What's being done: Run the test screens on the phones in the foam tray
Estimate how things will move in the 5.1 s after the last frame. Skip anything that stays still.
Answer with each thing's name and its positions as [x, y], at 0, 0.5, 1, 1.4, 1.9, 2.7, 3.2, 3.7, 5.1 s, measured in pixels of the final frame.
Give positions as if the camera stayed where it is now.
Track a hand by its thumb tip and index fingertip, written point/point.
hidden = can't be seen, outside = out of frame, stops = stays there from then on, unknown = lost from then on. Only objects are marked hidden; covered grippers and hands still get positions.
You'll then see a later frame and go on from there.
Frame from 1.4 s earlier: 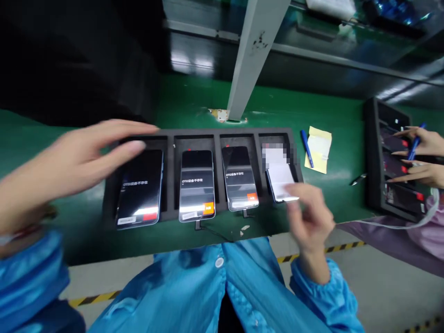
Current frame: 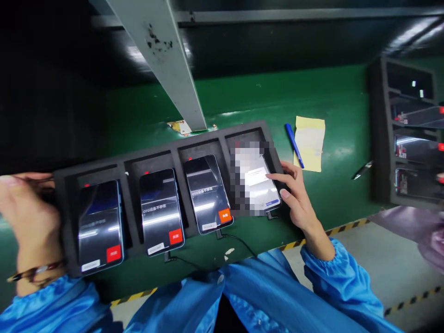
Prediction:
short black adapter cable: [237, 239] [237, 239] [237, 239] [237, 239] [237, 239] [237, 239] [237, 239] [229, 234] [143, 282]
right hand: [280, 190]/[267, 177] [281, 190]/[273, 168] [278, 189]/[271, 169] [250, 228]/[231, 211] [186, 270]/[167, 258] [209, 216]/[190, 204] [254, 198]/[244, 186] [215, 240]/[222, 235] [130, 303]/[139, 292]

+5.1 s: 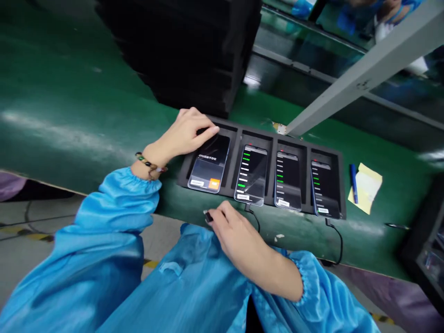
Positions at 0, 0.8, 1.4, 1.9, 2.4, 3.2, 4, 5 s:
short black adapter cable: [256, 217] [256, 217] [256, 217] [256, 217] [247, 210] [331, 232] [421, 226] [262, 116]
short black adapter cable: [209, 217] [206, 198] [206, 199] [204, 196] [221, 211] stops
short black adapter cable: [341, 240] [341, 240] [341, 240] [341, 240] [341, 240] [327, 226] [425, 225] [264, 116]
left hand: [217, 131]/[216, 134] [217, 132]/[218, 139] [217, 132]/[218, 138] [217, 132]/[218, 138] [213, 128]/[217, 136] [208, 125]/[215, 134] stops
right hand: [208, 223]/[210, 221] [196, 204]/[210, 212] [199, 204]/[211, 211] [201, 201]/[214, 207] [242, 205]/[247, 214] [323, 218]/[326, 219] [423, 216]/[428, 239] [260, 124]/[267, 107]

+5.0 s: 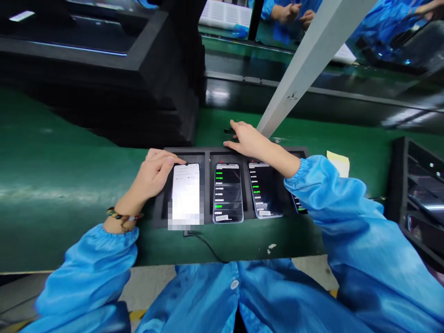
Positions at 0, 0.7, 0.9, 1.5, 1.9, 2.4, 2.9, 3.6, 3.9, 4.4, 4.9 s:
short black adapter cable: [230, 132] [258, 146] stops
short black adapter cable: [206, 242] [206, 242] [206, 242] [195, 231] [187, 231] [187, 230] [185, 227] [185, 226] [186, 225] [225, 188] [278, 138]
short black adapter cable: [231, 132] [260, 148] stops
left hand: [174, 157]/[185, 163] [188, 199]/[184, 169] [192, 191]/[181, 165] [188, 163]/[191, 160] [186, 157]/[193, 163] [186, 158]/[194, 163] [186, 158]/[193, 163] [186, 157]/[193, 164] [185, 157]/[193, 163] [201, 180]/[209, 178] [277, 109]/[277, 118]

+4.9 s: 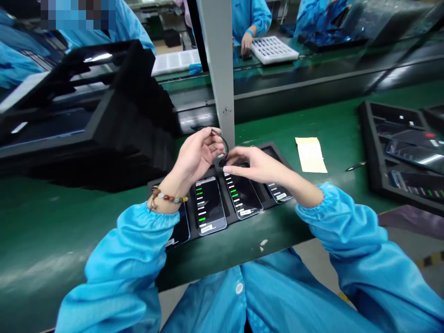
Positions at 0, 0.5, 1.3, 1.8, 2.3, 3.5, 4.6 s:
short black adapter cable: [225, 146] [225, 139] [233, 153] [234, 153] [231, 145] [231, 155] [231, 155]
short black adapter cable: [235, 156] [235, 156] [235, 156] [231, 157] [230, 148] [231, 159] [231, 159]
left hand: [214, 125]/[217, 132] [212, 134]/[214, 134] [226, 155]/[224, 158] [227, 154]/[227, 154] [221, 152]/[221, 153] [115, 218]/[120, 242] [185, 228]/[192, 222]
right hand: [224, 164]/[226, 154] [225, 153]/[229, 144] [265, 146]/[263, 142] [234, 160]/[234, 151] [238, 148]/[242, 149] unknown

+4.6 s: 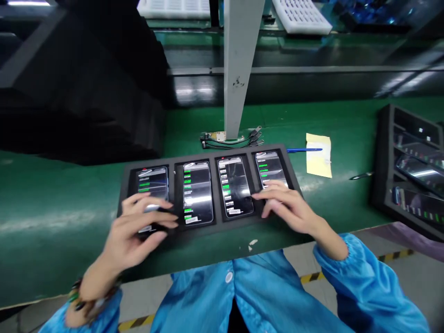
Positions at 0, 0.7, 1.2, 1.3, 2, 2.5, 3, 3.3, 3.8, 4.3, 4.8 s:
left hand: [167, 221]/[176, 214] [148, 206]/[153, 191] [176, 201]/[180, 183] [176, 201]/[180, 184] [176, 216]/[183, 202] [148, 221]/[158, 207] [133, 212]/[143, 198] [135, 212]/[143, 196] [173, 214]/[183, 197] [180, 209]/[188, 189] [178, 215]/[190, 206]
right hand: [268, 199]/[251, 192] [288, 176]/[276, 166] [285, 177]/[271, 171] [286, 178]/[271, 173] [287, 178]/[276, 165] [290, 178]/[279, 165] [289, 178]/[280, 164] [289, 178]/[280, 164] [256, 198]/[243, 186] [250, 194]/[236, 178] [254, 201]/[237, 195]

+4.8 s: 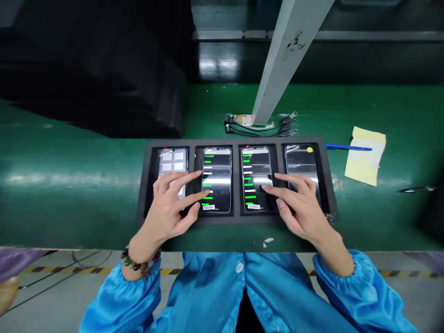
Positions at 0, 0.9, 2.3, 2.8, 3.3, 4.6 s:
left hand: [197, 202]/[209, 194] [195, 202]/[207, 190] [191, 202]/[203, 190] [190, 201]/[203, 191] [191, 202]/[204, 191] [245, 166]/[247, 151]
right hand: [278, 200]/[262, 191] [301, 181]/[308, 157] [312, 189]/[310, 177] [317, 187]/[306, 174] [318, 186]/[308, 173] [299, 162]/[287, 148]

